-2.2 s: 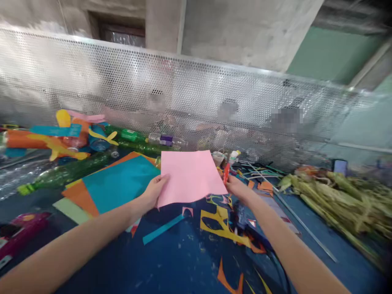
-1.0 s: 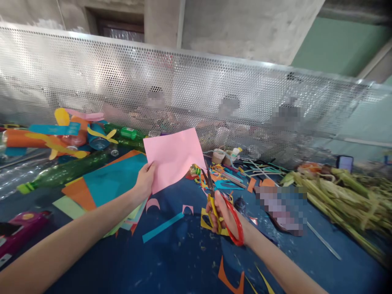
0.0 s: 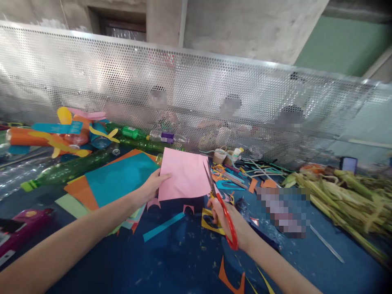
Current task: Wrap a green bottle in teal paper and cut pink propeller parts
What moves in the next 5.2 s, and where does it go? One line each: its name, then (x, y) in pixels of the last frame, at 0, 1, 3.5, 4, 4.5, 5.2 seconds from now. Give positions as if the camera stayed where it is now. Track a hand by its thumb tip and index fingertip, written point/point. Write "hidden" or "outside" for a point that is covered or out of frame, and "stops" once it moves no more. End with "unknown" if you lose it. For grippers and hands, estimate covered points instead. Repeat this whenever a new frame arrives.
pink paper sheet: (185, 175) (186, 170) (183, 155) (183, 155) (184, 156) (187, 158)
red and yellow scissors: (219, 206) (219, 204) (222, 201) (221, 201) (222, 201) (226, 199)
left hand: (174, 175)/(173, 169) (174, 173)/(176, 171) (168, 162)/(171, 159) (168, 163)/(171, 159) (169, 163)/(171, 160) (172, 165)/(175, 161)
right hand: (212, 198)/(208, 209) (214, 198)/(210, 209) (215, 195)/(218, 211) (214, 195)/(220, 210) (217, 193)/(220, 212) (221, 188)/(221, 211)

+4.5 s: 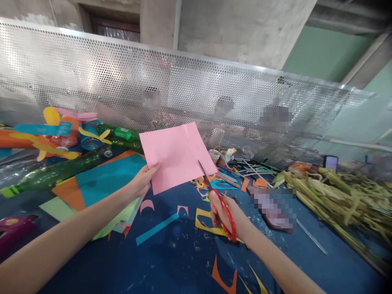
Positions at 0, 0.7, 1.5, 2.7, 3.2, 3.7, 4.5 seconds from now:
pink paper sheet: (177, 157) (180, 159) (183, 162) (183, 161) (183, 161) (182, 161) (186, 167)
left hand: (162, 164)/(164, 161) (165, 166)/(168, 163) (169, 169)/(171, 167) (169, 168)/(172, 166) (169, 168)/(171, 165) (168, 168)/(171, 165) (171, 171)/(174, 169)

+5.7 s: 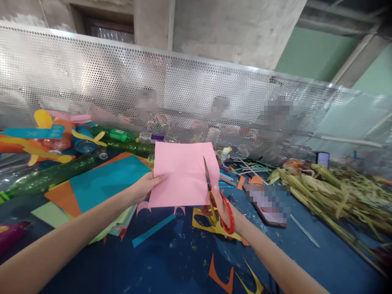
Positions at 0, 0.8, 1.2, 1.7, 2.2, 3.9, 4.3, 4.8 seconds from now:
right hand: (210, 187)/(205, 207) (210, 189)/(211, 208) (210, 191)/(211, 207) (210, 190)/(212, 205) (211, 189)/(212, 210) unknown

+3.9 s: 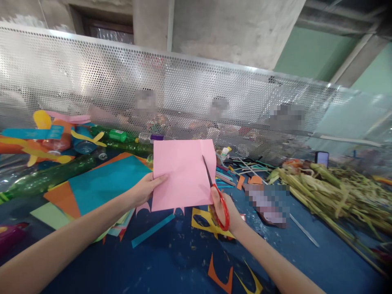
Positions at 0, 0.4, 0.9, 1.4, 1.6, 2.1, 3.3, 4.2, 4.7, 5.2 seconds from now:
pink paper sheet: (183, 174) (185, 177) (186, 180) (187, 182) (186, 182) (187, 182) (186, 184) (188, 189) stops
left hand: (170, 175)/(173, 173) (171, 178)/(175, 178) (172, 180)/(176, 180) (172, 182)/(177, 183) (173, 182)/(177, 183) (174, 183)/(177, 184) (174, 183)/(177, 183) (175, 188)/(181, 187) stops

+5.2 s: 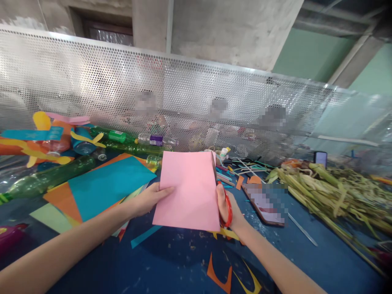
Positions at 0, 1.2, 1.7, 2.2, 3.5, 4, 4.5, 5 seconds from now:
pink paper sheet: (187, 190) (186, 191) (184, 191) (157, 162) (174, 173) (189, 200) (187, 202) (189, 198)
red and yellow scissors: hidden hidden (219, 192) (222, 194) (197, 203) hidden hidden hidden
pink paper strip: hidden hidden hidden (198, 190) (225, 187) stops
small yellow-green plastic bottle: (154, 162) (154, 162) (154, 162) (154, 162) (154, 162) (154, 162) (168, 160) (205, 159)
left hand: (175, 188)/(180, 189) (175, 190)/(181, 190) (174, 190)/(180, 190) (150, 167)/(152, 165) (163, 173)/(165, 171) (162, 164)/(161, 156) (160, 165)/(159, 153) (166, 160)/(180, 171)

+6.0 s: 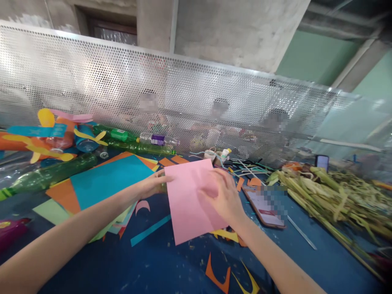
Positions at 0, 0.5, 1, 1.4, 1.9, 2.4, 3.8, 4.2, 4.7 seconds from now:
pink paper sheet: (195, 200) (199, 194) (195, 200) (194, 186) (192, 188) (197, 181) (190, 178) (187, 182) (187, 184)
small yellow-green plastic bottle: (164, 181) (170, 182) (196, 179) (194, 184) (192, 186) (194, 179) (190, 182) (187, 183) (187, 188)
left hand: (175, 178)/(178, 172) (177, 176)/(182, 169) (179, 178)/(183, 169) (180, 182)/(184, 169) (182, 182)/(183, 159) (216, 216)/(213, 184) (188, 178)/(197, 172) (192, 179)/(200, 171) (189, 181)/(198, 174)
right hand: (202, 190)/(207, 174) (195, 200)/(197, 174) (198, 199)/(197, 174) (201, 199)/(198, 178) (204, 198)/(202, 176) (210, 191)/(211, 172) (202, 194)/(200, 177) (202, 193)/(198, 178) (203, 192)/(205, 173)

